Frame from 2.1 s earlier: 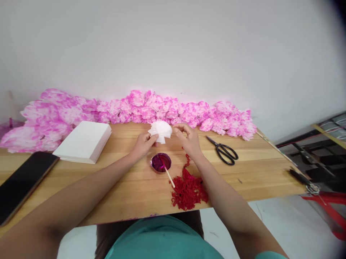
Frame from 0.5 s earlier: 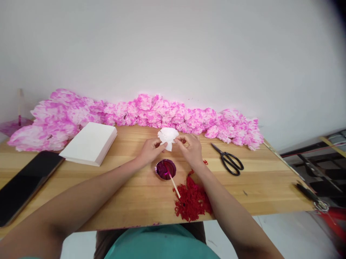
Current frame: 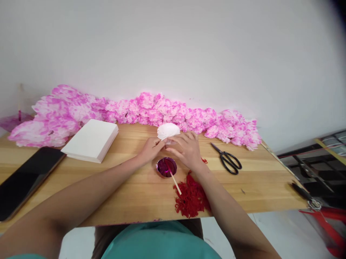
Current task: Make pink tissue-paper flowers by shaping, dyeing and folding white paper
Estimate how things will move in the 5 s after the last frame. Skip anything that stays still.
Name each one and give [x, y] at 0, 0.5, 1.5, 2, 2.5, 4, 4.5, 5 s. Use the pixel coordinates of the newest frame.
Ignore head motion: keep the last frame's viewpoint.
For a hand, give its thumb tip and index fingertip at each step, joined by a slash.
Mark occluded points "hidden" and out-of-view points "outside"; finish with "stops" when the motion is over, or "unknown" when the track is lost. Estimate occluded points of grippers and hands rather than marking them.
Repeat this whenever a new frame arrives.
white paper flower: [168, 132] [173, 134] [170, 137] [171, 140] [173, 137] [169, 135] [168, 138] [164, 133]
left hand: [168, 140]/[163, 150] [164, 133]/[165, 142] [170, 142]/[166, 151] [170, 141]/[165, 149] [169, 138]/[166, 147] [169, 139]/[166, 149] [172, 144]/[168, 152] [166, 137]/[166, 142]
right hand: [167, 147]/[169, 140] [180, 135]/[178, 136] [182, 136]/[179, 133] [175, 139]/[173, 140] [179, 139]/[178, 141] [184, 135]/[182, 137] [174, 141]/[171, 141] [180, 138]/[178, 139]

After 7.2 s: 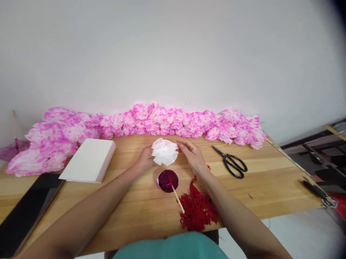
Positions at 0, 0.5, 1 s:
white paper flower: [165, 152] [166, 155] [160, 146]
left hand: [163, 155]/[167, 154] [162, 156]/[162, 159] [158, 153]/[159, 157]
right hand: [179, 144]/[176, 142] [176, 148]/[173, 145] [175, 149]/[171, 148]

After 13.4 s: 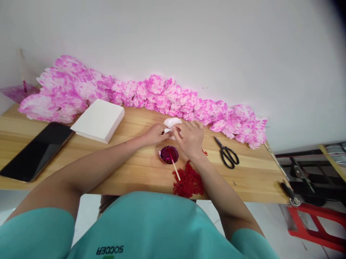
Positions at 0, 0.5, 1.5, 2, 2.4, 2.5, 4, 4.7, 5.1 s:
cup of magenta dye with wooden stick: [169, 155] [169, 155] [170, 153] [187, 147] [196, 143] [194, 144] [190, 143] [194, 141] [197, 139]
right hand: [173, 127]/[174, 129] [195, 123]/[192, 125] [167, 164]/[168, 133] [181, 158]/[188, 127] [189, 155]/[200, 123] [188, 156]/[200, 123] [184, 157]/[193, 125] [187, 151]/[199, 125] [190, 147]/[204, 123]

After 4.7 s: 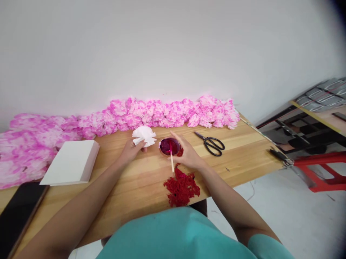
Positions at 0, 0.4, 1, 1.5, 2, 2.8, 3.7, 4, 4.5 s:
cup of magenta dye with wooden stick: [170, 147] [173, 143] [172, 145] [160, 159] [161, 159] [182, 144] [201, 155] [202, 158] [200, 158]
right hand: [167, 159]/[168, 131] [169, 154]/[172, 128] [168, 156]/[172, 127] [160, 170]/[155, 142] [161, 170]/[156, 142] [178, 156]/[180, 125] [196, 163]/[204, 136] [197, 166]/[204, 139] [197, 170]/[206, 141]

